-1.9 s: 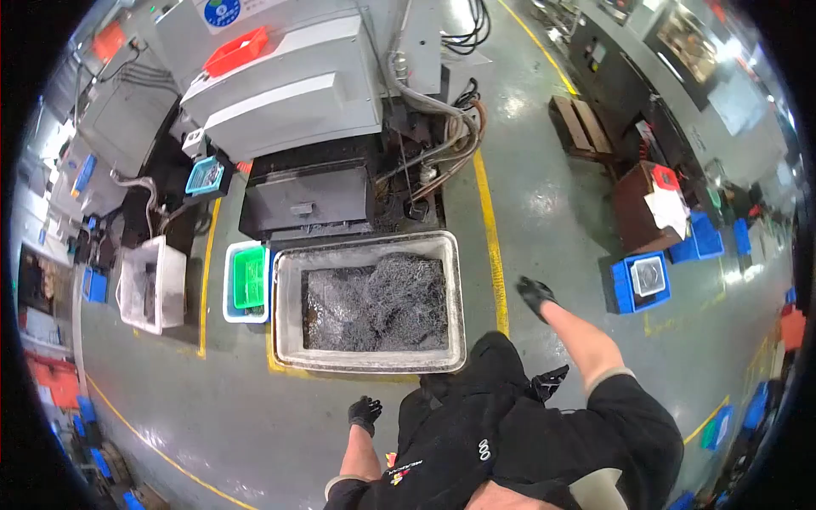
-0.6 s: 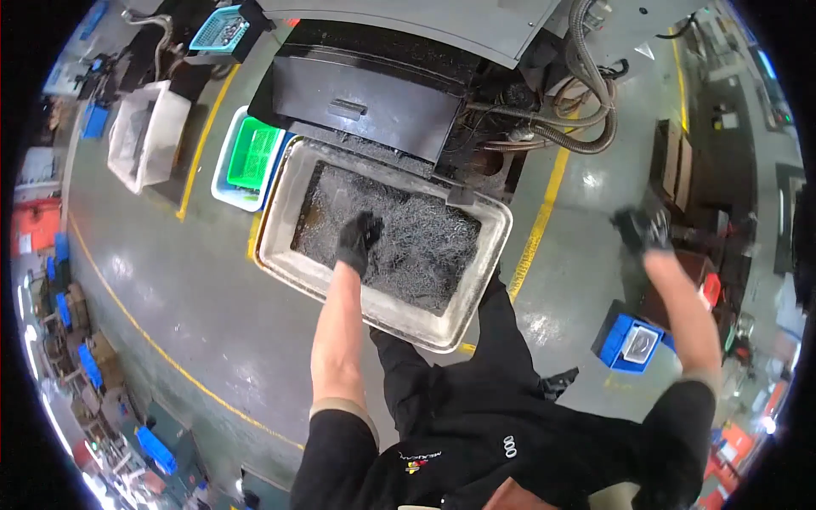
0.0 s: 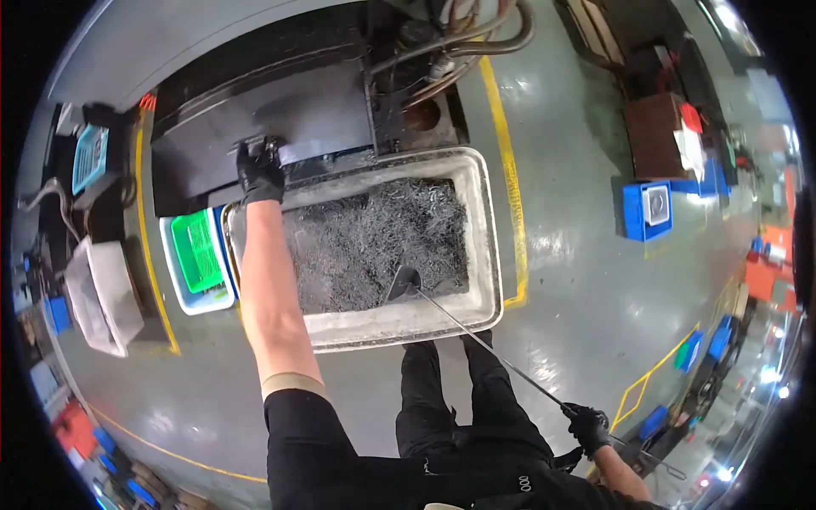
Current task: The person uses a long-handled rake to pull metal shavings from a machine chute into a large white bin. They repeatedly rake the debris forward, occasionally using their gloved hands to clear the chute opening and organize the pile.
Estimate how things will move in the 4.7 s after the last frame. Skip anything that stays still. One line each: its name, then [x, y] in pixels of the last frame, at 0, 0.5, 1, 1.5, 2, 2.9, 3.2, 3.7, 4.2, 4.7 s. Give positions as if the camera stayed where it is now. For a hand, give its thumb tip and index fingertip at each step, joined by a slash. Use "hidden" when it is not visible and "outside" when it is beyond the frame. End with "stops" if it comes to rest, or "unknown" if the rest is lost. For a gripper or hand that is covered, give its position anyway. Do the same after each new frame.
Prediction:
long-handled metal rake: [510, 366] [521, 353] [472, 347] [456, 372] [438, 372] [369, 357] [337, 342] [360, 337] [303, 302] [378, 343]
dark metal chute lid with handle: [261, 138] [249, 111] [259, 124] [247, 103] [243, 77] [217, 47] stops
left hand: [247, 142]/[267, 134] [206, 106]/[233, 103] [238, 136]/[259, 130] [231, 119]/[243, 110] [221, 76]/[239, 61] [349, 308]/[371, 305] [278, 237]/[295, 237] [289, 185]/[301, 190] [279, 205]/[289, 208] [339, 253]/[345, 251]
right hand: [572, 425]/[567, 410] [562, 400]/[558, 396] [529, 428]/[525, 413] [486, 459]/[488, 444] [482, 475]/[480, 454] [448, 449]/[442, 439] [426, 441]/[418, 429] [446, 453]/[442, 439] [348, 380]/[351, 376] [442, 443]/[442, 435]

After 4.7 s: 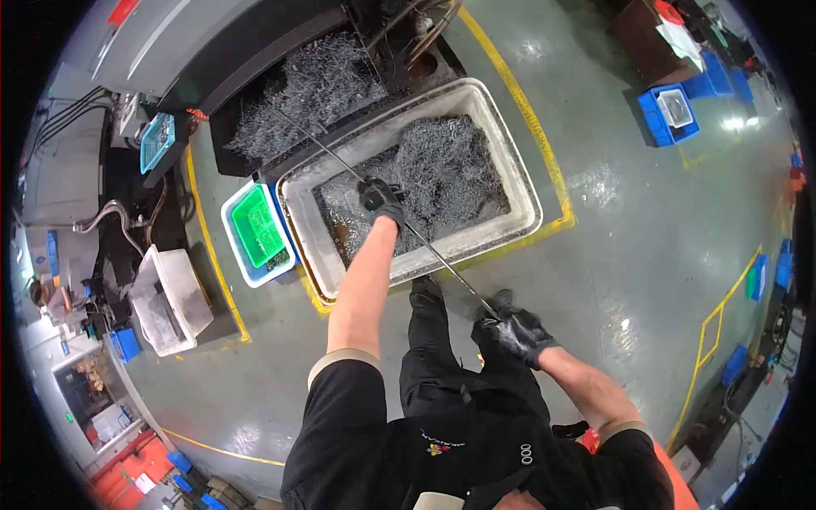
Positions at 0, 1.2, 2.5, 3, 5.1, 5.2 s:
long-handled metal rake: [398, 219] [432, 254] [423, 254] [469, 312] [379, 222] [392, 226]
left hand: [362, 176]/[368, 175] [389, 189]/[404, 199] [405, 196]/[415, 203] [447, 265]/[449, 260] [375, 177]/[375, 183] [378, 180]/[379, 182]
right hand: [484, 325]/[486, 321] [521, 386]/[513, 377] [533, 386]/[533, 381] [564, 419]/[562, 417] [429, 373]/[436, 370] [445, 372]/[448, 369]

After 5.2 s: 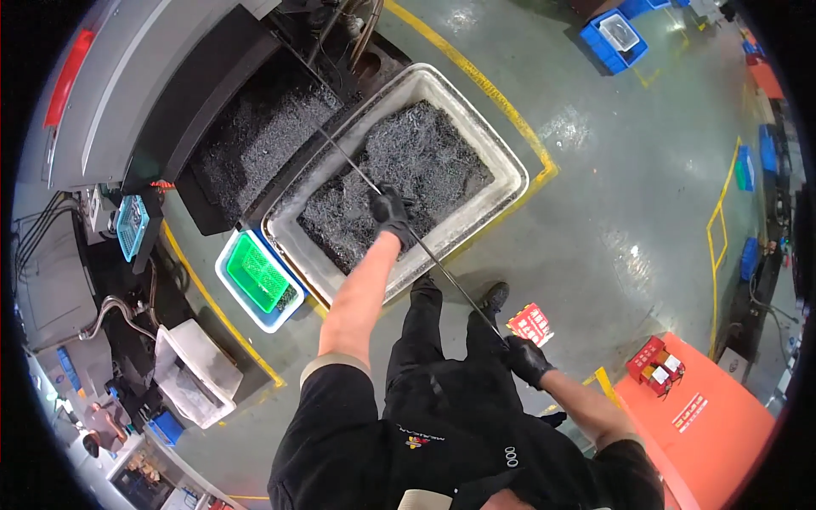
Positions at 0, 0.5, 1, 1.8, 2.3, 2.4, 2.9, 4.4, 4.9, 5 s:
long-handled metal rake: [408, 226] [384, 243] [334, 264] [418, 271] [460, 228] [486, 214] [564, 213] [596, 232] [565, 241] [556, 239]
left hand: [381, 185]/[382, 187] [352, 195]/[358, 202] [324, 223]/[321, 224] [379, 237]/[389, 238] [438, 214]/[441, 218] [467, 205]/[466, 214] [539, 195]/[552, 198] [567, 207]/[578, 213] [515, 223]/[521, 226] [492, 232]/[493, 234]
right hand: [495, 350]/[497, 347] [481, 356]/[481, 352] [461, 341]/[463, 342] [575, 357]/[576, 356] [559, 244]/[563, 245] [594, 227]/[599, 229] [689, 249]/[695, 255] [718, 271]/[719, 271] [708, 260]/[705, 259] [682, 258]/[680, 255]

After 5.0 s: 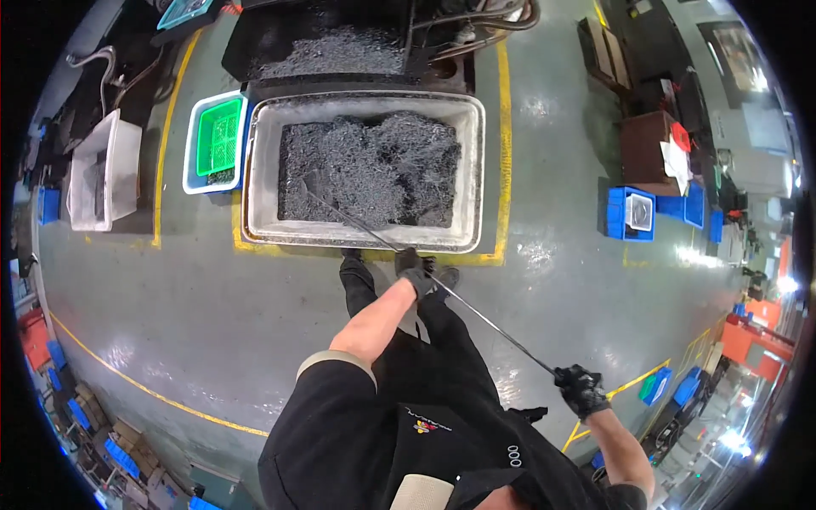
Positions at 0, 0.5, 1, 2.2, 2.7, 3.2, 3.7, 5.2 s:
long-handled metal rake: [446, 288] [505, 304] [480, 305] [385, 256] [367, 164] [311, 235] [291, 199] [244, 193]
left hand: [395, 249]/[395, 251] [461, 264]/[469, 273] [448, 268]/[460, 276] [392, 250]/[396, 251] [380, 160]/[384, 174] [364, 228]/[364, 250] [309, 185]/[312, 195] [256, 148]/[256, 157]
right hand: [555, 371]/[554, 369] [619, 403]/[617, 397] [588, 394]/[587, 392] [510, 376]/[508, 372] [371, 275]/[373, 279] [342, 406]/[342, 408] [290, 319]/[294, 320] [263, 338]/[265, 343]

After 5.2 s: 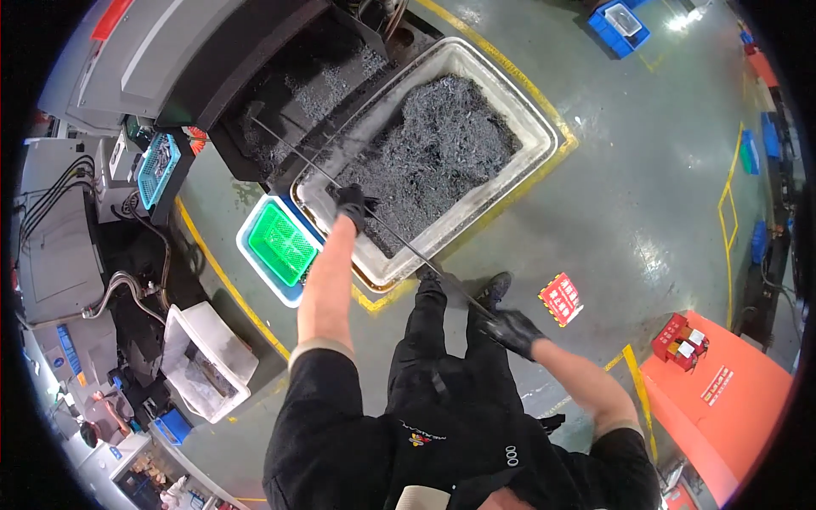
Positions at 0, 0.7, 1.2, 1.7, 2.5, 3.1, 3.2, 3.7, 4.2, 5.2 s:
long-handled metal rake: [380, 222] [411, 238] [433, 178] [485, 223] [435, 186] [460, 190] [441, 216] [442, 163] [480, 238] [504, 248]
left hand: [355, 186]/[360, 193] [380, 200]/[393, 208] [422, 154]/[431, 161] [494, 213]/[505, 225] [447, 159]/[446, 165] [436, 166]/[444, 179] [440, 183]/[446, 192] [422, 152]/[431, 161] [473, 202]/[484, 213] [478, 182]/[487, 196]
right hand: [485, 324]/[486, 329] [545, 327]/[543, 334] [514, 279]/[513, 283] [584, 366]/[579, 381] [538, 318]/[535, 330] [537, 329]/[534, 333] [540, 343]/[535, 347] [491, 268]/[492, 270] [557, 370]/[552, 386] [556, 386]/[554, 388]

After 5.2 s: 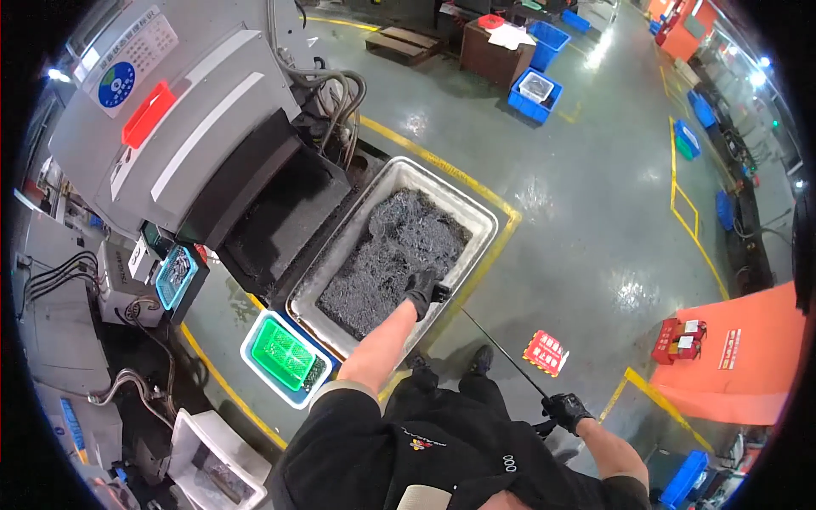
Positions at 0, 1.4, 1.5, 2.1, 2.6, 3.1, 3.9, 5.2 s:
long-handled metal rake: [465, 314] [472, 286] [486, 298] [504, 279] [485, 234] [508, 189] [522, 161] [478, 220]
dark metal chute lid with handle: [238, 176] [238, 176] [269, 183] [291, 202] [287, 212] stops
left hand: [435, 270]/[445, 280] [412, 214]/[431, 213] [431, 231]/[447, 232] [485, 251]/[495, 255] [452, 209]/[464, 211] [466, 169]/[471, 165] [506, 169]/[493, 170] [593, 332]/[590, 330]
right hand: [545, 408]/[546, 411] [531, 360]/[527, 371] [547, 378]/[537, 377] [584, 360]/[577, 361] [568, 299]/[571, 311] [595, 237]/[583, 251] [611, 184]/[609, 188] [542, 154]/[548, 154]

